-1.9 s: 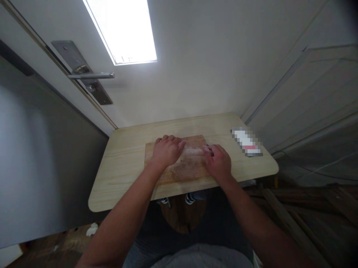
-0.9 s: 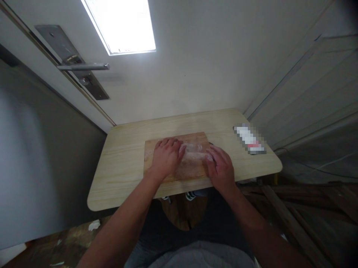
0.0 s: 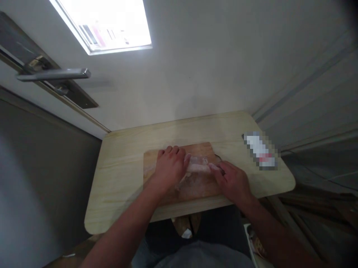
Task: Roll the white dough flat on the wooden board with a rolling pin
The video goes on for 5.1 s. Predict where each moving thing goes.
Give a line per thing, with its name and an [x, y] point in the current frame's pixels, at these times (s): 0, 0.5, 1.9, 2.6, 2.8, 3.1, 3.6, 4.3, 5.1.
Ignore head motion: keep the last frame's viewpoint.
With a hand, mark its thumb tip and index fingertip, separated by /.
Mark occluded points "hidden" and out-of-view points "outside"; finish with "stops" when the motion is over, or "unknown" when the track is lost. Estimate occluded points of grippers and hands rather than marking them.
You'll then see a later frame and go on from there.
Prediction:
wooden rolling pin: [195, 168] [189, 162] [189, 161] [190, 163] [191, 162] [191, 152] [190, 159] stops
left hand: [189, 156]/[183, 157] [178, 156]/[175, 156] [175, 157]/[175, 154] [179, 158]/[179, 151] [179, 157]/[179, 153] [179, 148]/[178, 146] [180, 151]/[179, 147] [182, 151]/[180, 148] [182, 151]/[180, 144]
right hand: [211, 166]/[212, 169] [208, 165]/[211, 170] [207, 161]/[211, 164] [206, 160]/[209, 162] [207, 160]/[210, 162] [205, 152]/[210, 156] [205, 156]/[209, 157] [205, 158]/[209, 159] [206, 161]/[209, 162]

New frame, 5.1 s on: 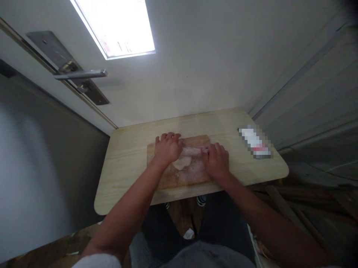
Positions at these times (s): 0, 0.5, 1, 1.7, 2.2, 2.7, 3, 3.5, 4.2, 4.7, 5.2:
wooden rolling pin: [189, 151] [187, 151] [184, 150] [183, 151] [182, 157] [181, 158] [182, 162] [182, 164] [183, 170] [180, 161] [181, 162]
left hand: [181, 141]/[180, 136] [178, 142]/[176, 137] [177, 145]/[175, 141] [173, 143]/[170, 146] [167, 151]/[164, 156] [168, 154]/[165, 158] [167, 158]/[165, 163] [168, 159]/[166, 164] [168, 165]/[166, 168] [165, 160]/[164, 165] [166, 159]/[164, 165]
right hand: [202, 149]/[206, 152] [199, 150]/[203, 153] [187, 143]/[190, 139] [192, 143]/[200, 148] [192, 146]/[195, 151] [192, 147]/[196, 152] [194, 148]/[197, 154] [194, 152]/[197, 156] [194, 157]/[197, 160] [192, 149]/[196, 154] [190, 148]/[194, 151]

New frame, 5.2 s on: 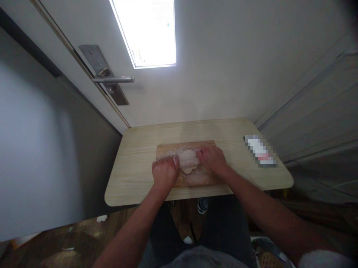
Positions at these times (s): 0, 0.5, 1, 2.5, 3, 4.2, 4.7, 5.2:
wooden rolling pin: [189, 162] [185, 159] [184, 158] [181, 152] [181, 152] [194, 154] [197, 149] [194, 152]
left hand: [176, 159]/[172, 165] [174, 160]/[172, 165] [175, 158]/[172, 164] [171, 152]/[168, 158] [172, 152]/[169, 158] [189, 140]/[185, 142] [188, 160]/[183, 146] [180, 166]/[177, 163]
right hand: [198, 150]/[201, 154] [191, 145]/[196, 148] [190, 145]/[194, 148] [186, 139]/[191, 142] [186, 139]/[191, 141] [197, 162]/[203, 160] [201, 157]/[205, 161] [199, 159]/[203, 163]

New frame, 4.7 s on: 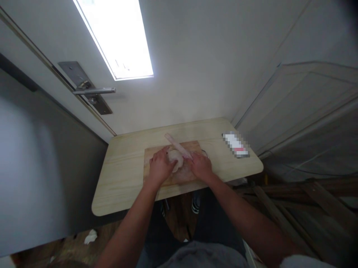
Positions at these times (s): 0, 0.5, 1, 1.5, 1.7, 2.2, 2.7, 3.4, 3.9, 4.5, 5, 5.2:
wooden rolling pin: [182, 150] [179, 153] [177, 158] [177, 162] [177, 161] [177, 157] [177, 158] [177, 161] [177, 162] [177, 166] [176, 166] [176, 176]
white dough: [175, 159] [174, 167] [175, 168] [175, 169] [175, 168] [175, 167] [175, 168] stops
left hand: [175, 160]/[169, 148] [167, 166]/[164, 165] [169, 151]/[168, 149] [169, 153]/[168, 151] [169, 152]/[166, 152] [170, 146]/[170, 143] [169, 147]/[170, 144] [170, 152]/[169, 147] [169, 153]/[168, 148] [168, 159]/[168, 153] [168, 159]/[166, 155] [168, 172]/[166, 162]
right hand: [186, 157]/[191, 160] [184, 159]/[188, 162] [181, 162]/[187, 163] [186, 158]/[190, 162] [186, 156]/[191, 161] [186, 154]/[190, 158] [185, 154]/[189, 158] [184, 158]/[188, 162] [184, 159]/[188, 163] [185, 161]/[187, 156] [183, 163]/[187, 152] [184, 173]/[187, 159]

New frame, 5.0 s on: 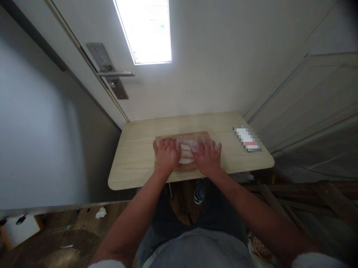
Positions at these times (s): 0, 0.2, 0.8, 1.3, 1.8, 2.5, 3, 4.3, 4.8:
wooden rolling pin: [186, 153] [185, 161] [186, 160] [183, 144] [185, 162] [186, 149] [188, 143] [187, 168] [188, 152]
left hand: [179, 144]/[177, 141] [179, 156]/[176, 148] [182, 154]/[178, 141] [178, 139]/[176, 129] [181, 157]/[179, 145] [183, 142]/[182, 134] [184, 133]/[183, 128] [181, 166]/[181, 153] [186, 144]/[186, 137]
right hand: [193, 150]/[197, 140] [193, 158]/[197, 147] [188, 154]/[191, 143] [186, 137]/[189, 130] [190, 159]/[194, 146] [192, 147]/[195, 138] [193, 138]/[195, 132] [191, 175]/[195, 158] [193, 152]/[197, 142]

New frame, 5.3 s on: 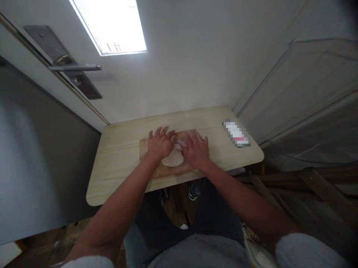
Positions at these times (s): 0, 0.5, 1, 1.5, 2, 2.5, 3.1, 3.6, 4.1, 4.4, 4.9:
wooden rolling pin: [177, 147] [176, 165] [175, 166] [176, 151] [188, 144] [189, 144] [178, 149] [175, 154] [175, 148] [175, 152] [174, 175]
white dough: [173, 156] [175, 157] [173, 157] [172, 158] [172, 157] [171, 148] [174, 160] stops
left hand: [175, 137]/[175, 132] [171, 156]/[172, 146] [172, 166]/[170, 151] [166, 152]/[165, 141] [175, 152]/[172, 148] [165, 145]/[166, 144] [163, 156]/[161, 159] [163, 149]/[164, 143] [164, 142]/[165, 138] [164, 149]/[164, 140] [164, 167]/[164, 154]
right hand: [182, 144]/[184, 135] [180, 166]/[183, 151] [186, 155]/[183, 156] [185, 159]/[185, 153] [194, 154]/[194, 153] [193, 154]/[194, 153] [187, 154]/[186, 147] [189, 155]/[187, 148] [186, 144]/[186, 137] [186, 152]/[189, 140] [186, 173]/[191, 156]

